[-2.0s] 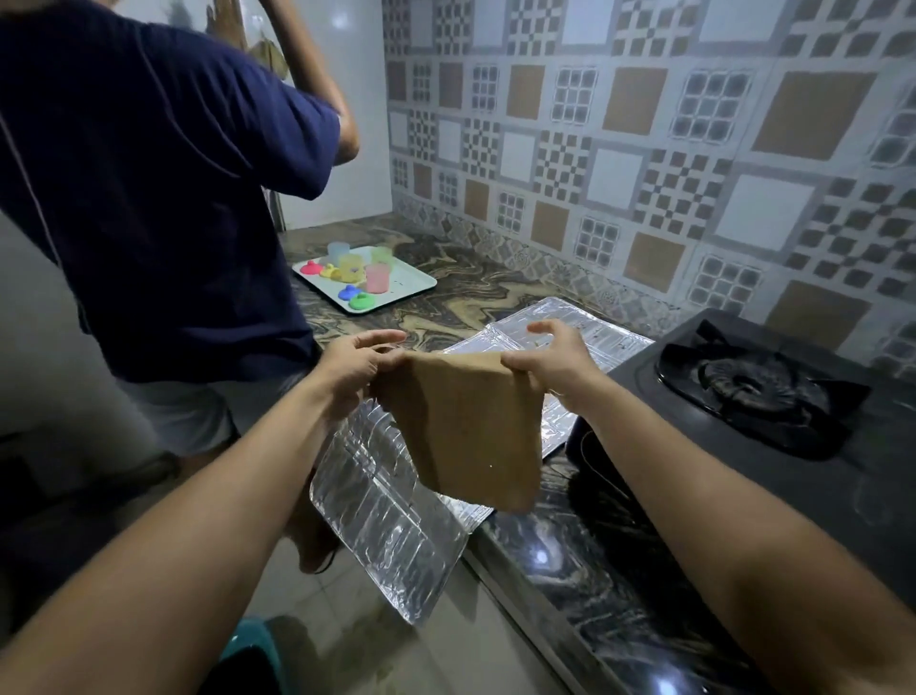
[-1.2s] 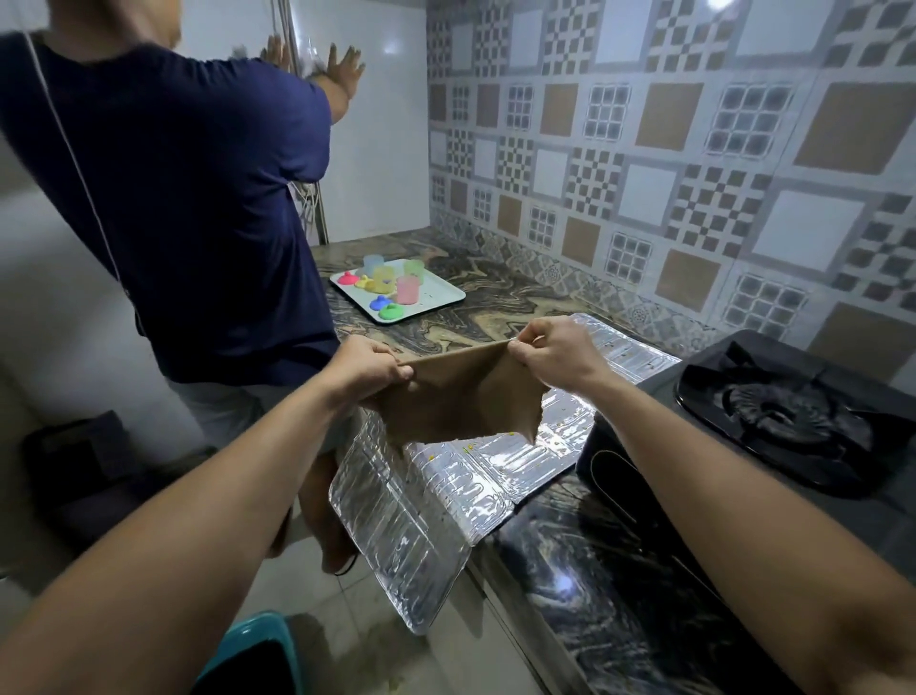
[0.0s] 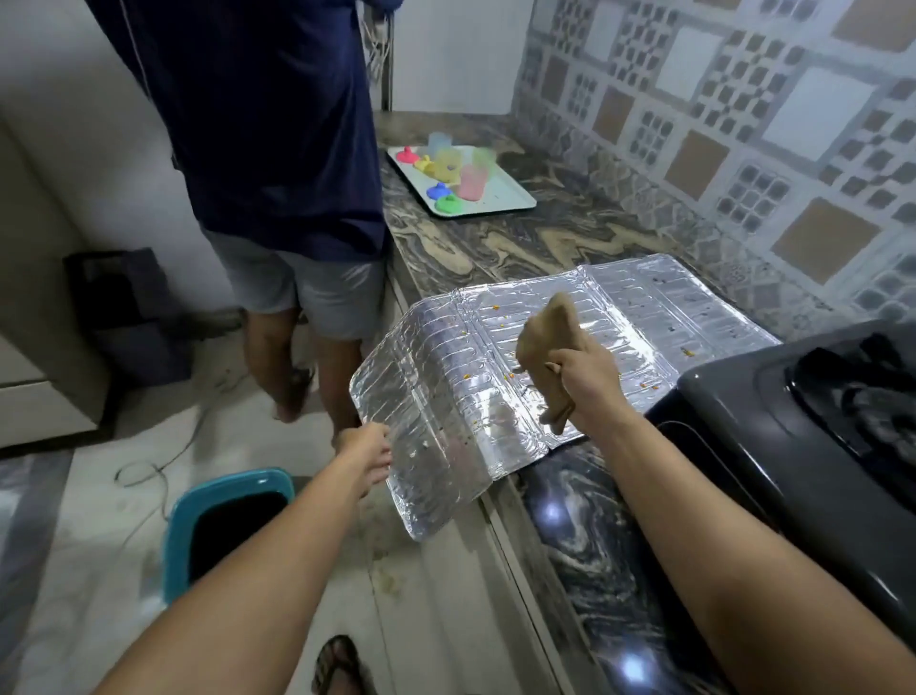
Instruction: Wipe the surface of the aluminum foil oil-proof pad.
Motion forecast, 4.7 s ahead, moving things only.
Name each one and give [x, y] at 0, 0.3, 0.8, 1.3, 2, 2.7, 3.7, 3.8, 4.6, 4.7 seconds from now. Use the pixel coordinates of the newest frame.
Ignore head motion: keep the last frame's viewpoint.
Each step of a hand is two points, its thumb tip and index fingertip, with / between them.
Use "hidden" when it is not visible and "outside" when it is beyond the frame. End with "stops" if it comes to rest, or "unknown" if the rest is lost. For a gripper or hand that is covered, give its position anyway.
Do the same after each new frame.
brown cleaning rag: [550, 351] [508, 362] [456, 398] [447, 372] [357, 454] [470, 368] [440, 312] [405, 334] [480, 290] [485, 290]
aluminum foil oil-proof pad: [551, 358] [519, 359] [489, 362] [481, 358] [489, 363] [494, 352] [475, 336] [476, 334] [478, 327] [478, 318]
left hand: [388, 436]/[389, 436] [396, 460]/[399, 476] [310, 406]/[368, 418] [318, 397]/[373, 402] [302, 385]/[381, 394] [284, 368]/[366, 371] [315, 344]/[367, 348] [318, 343]/[370, 346] [289, 311]/[355, 326] [300, 301]/[356, 321]
right hand: [553, 362]/[547, 342] [519, 393]/[508, 353] [438, 427]/[442, 392] [472, 396]/[454, 360] [381, 460]/[349, 452] [490, 383]/[466, 362] [443, 329]/[426, 313] [408, 348]/[389, 342] [480, 303]/[465, 297] [483, 307]/[475, 294]

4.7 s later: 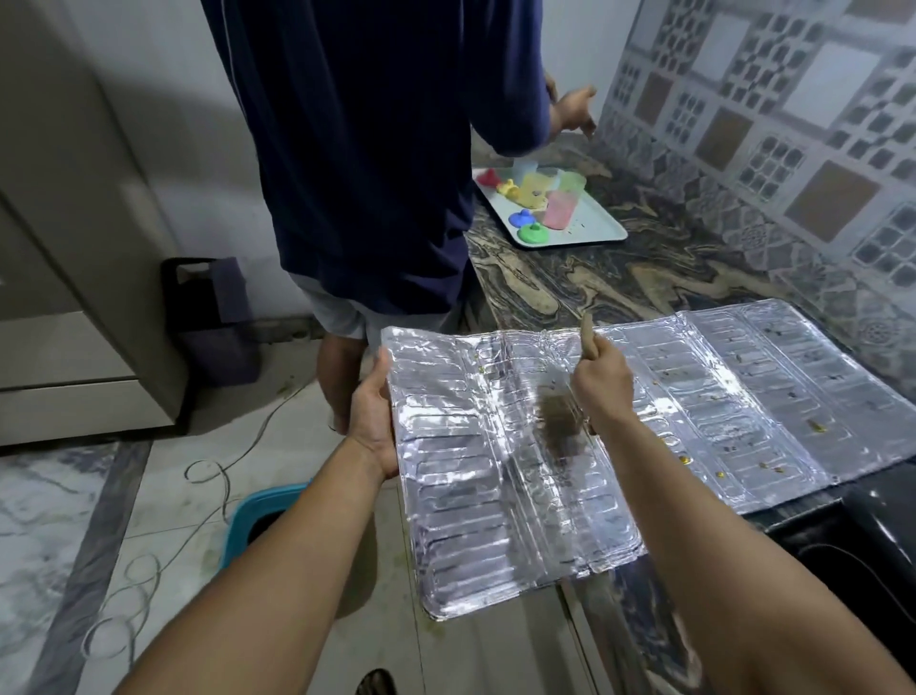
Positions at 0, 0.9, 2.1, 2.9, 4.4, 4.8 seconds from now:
brown cleaning rag: [588, 342] [499, 354] [439, 351] [545, 407] [479, 372] [559, 553]
aluminum foil oil-proof pad: [637, 430] [606, 416] [615, 419] [630, 428] [632, 422] [632, 431]
left hand: [391, 347]/[444, 367] [397, 335]/[437, 339] [380, 327]/[420, 348] [355, 333]/[418, 374] [421, 415]/[430, 394] [428, 422]/[439, 411]
right hand: [585, 363]/[575, 344] [483, 374]/[473, 357] [457, 331]/[441, 309] [551, 382]/[544, 360] [486, 354]/[472, 338] [566, 528]/[528, 551]

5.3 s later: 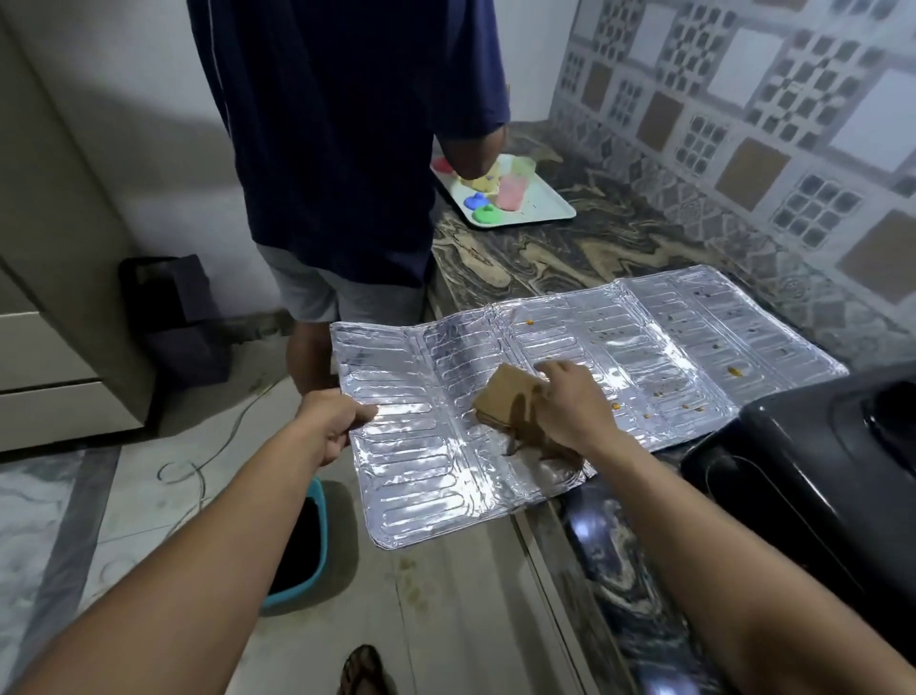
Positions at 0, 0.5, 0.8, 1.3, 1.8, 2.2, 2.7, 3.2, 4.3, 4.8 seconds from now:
brown cleaning rag: [515, 404] [612, 398] [599, 400] [588, 358] [631, 372] [545, 360] [505, 341] [505, 306] [515, 292] [615, 305]
aluminum foil oil-proof pad: [580, 380] [575, 382] [566, 384] [569, 381] [563, 380] [563, 360] stops
left hand: [376, 419]/[366, 407] [368, 420]/[354, 411] [354, 420]/[336, 408] [346, 409]/[334, 395] [344, 414]/[323, 409] [520, 397]/[482, 342] [526, 416]/[490, 352] [502, 377]/[484, 362] [498, 374]/[491, 317] [505, 372]/[487, 338]
right hand: [541, 395]/[539, 361] [579, 397]/[586, 377] [553, 396]/[555, 370] [592, 374]/[581, 349] [642, 387]/[640, 382] [554, 382]/[551, 363] [516, 357]/[509, 338] [510, 319]/[502, 303] [509, 311]/[507, 293] [614, 309]/[614, 308]

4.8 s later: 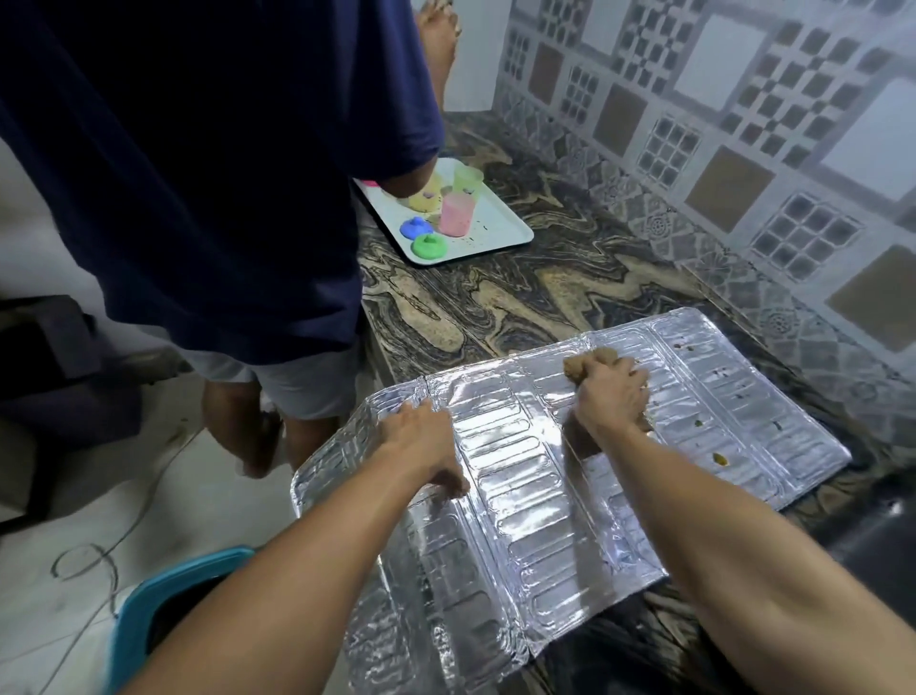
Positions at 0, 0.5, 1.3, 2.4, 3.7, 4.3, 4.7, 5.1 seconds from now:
brown cleaning rag: [593, 368] [627, 407] [617, 423] [533, 484] [541, 423] [540, 386] [481, 380] [485, 372]
aluminum foil oil-proof pad: [537, 487] [537, 487] [537, 487] [475, 498] [450, 508] stops
left hand: [466, 489]/[439, 432] [487, 487]/[448, 438] [491, 481]/[441, 416] [497, 520]/[465, 453] [482, 502]/[458, 435] [491, 502]/[460, 433] [487, 497]/[458, 432] [483, 496]/[457, 431]
right hand: [592, 376]/[591, 370] [632, 427]/[635, 423] [622, 439]/[619, 420] [542, 524]/[532, 478] [548, 440]/[547, 412] [547, 408]/[541, 380] [493, 404]/[478, 378] [503, 387]/[484, 370]

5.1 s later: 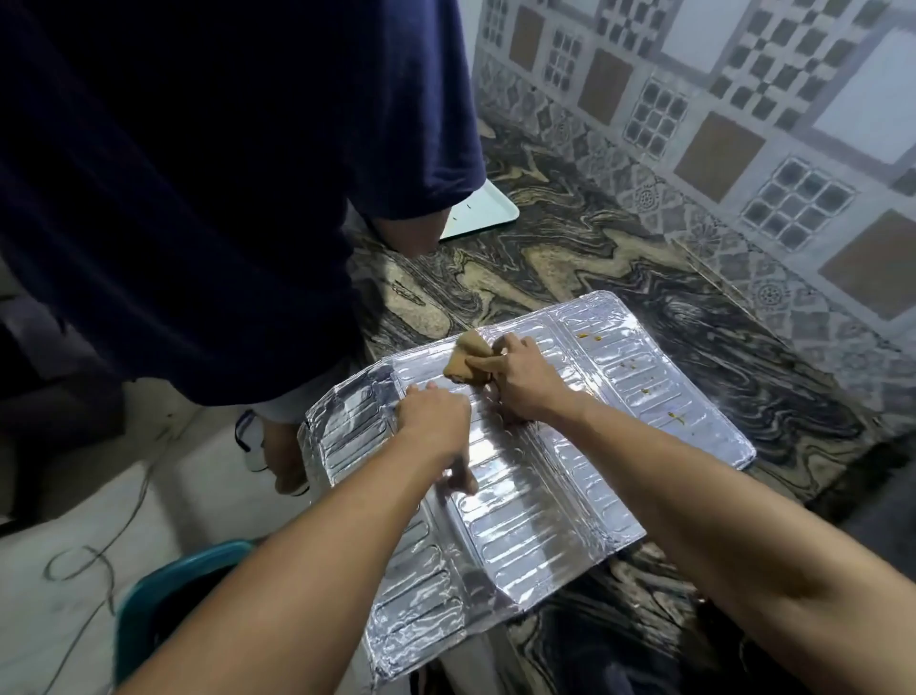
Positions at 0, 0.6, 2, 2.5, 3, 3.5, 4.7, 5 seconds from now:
brown cleaning rag: [472, 360] [531, 434] [603, 375] [585, 342] [524, 328] [563, 313] [579, 408] [583, 402]
left hand: [474, 487]/[446, 421] [473, 483]/[450, 426] [486, 437]/[481, 363] [486, 431]/[474, 376] [535, 414]/[485, 369] [533, 415]/[478, 377] [538, 415]/[486, 366] [533, 418]/[486, 369]
right hand: [492, 374]/[471, 358] [556, 417]/[515, 423] [611, 381]/[609, 361] [597, 361]/[592, 349] [534, 340]/[526, 319] [573, 327]/[567, 311] [681, 368]/[673, 366] [545, 391]/[571, 367]

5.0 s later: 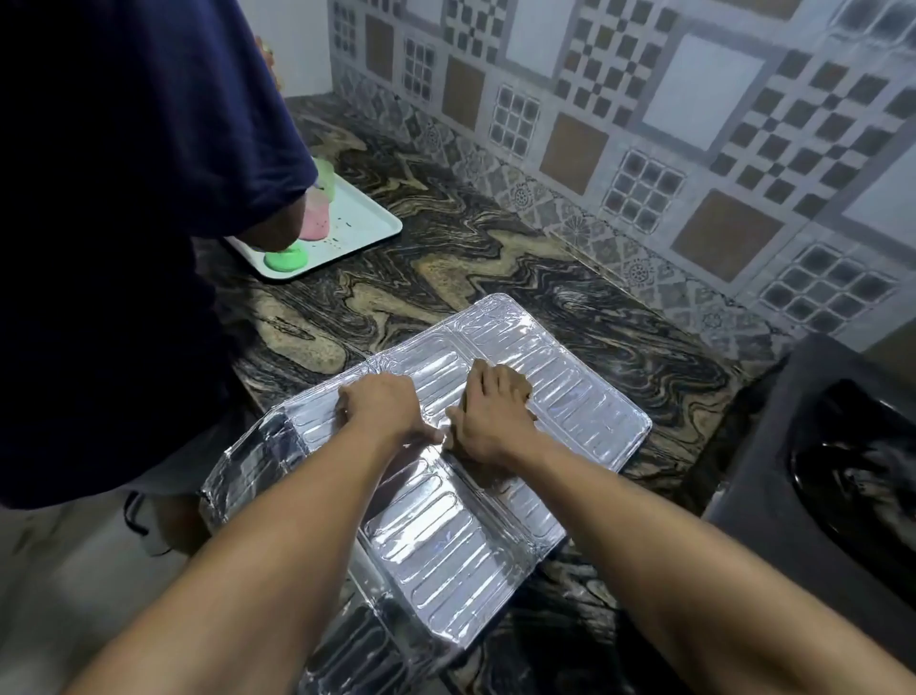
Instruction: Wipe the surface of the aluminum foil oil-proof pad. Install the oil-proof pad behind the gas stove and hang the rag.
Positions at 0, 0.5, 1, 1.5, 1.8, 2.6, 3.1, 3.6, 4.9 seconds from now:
brown cleaning rag: [491, 408] [457, 374] [580, 413] [584, 458] [525, 488] [470, 449] [547, 546] [564, 571] outside
aluminum foil oil-proof pad: [365, 542] [365, 542] [365, 542] [365, 542] [365, 542] [365, 542] [350, 541] [354, 568] outside
left hand: [445, 437]/[390, 395] [426, 446]/[383, 398] [436, 447]/[386, 404] [436, 440]/[390, 402] [433, 445]/[392, 403] [433, 447]/[373, 404] [371, 414]/[344, 387] [340, 430]/[282, 398] [203, 559]/[201, 516]
right hand: [453, 405]/[475, 375] [442, 385]/[438, 347] [540, 394]/[581, 381] [535, 463]/[584, 431] [515, 517]/[511, 495] [492, 476]/[451, 457] [561, 559]/[551, 560] [571, 607]/[576, 567] [293, 458]/[272, 409]

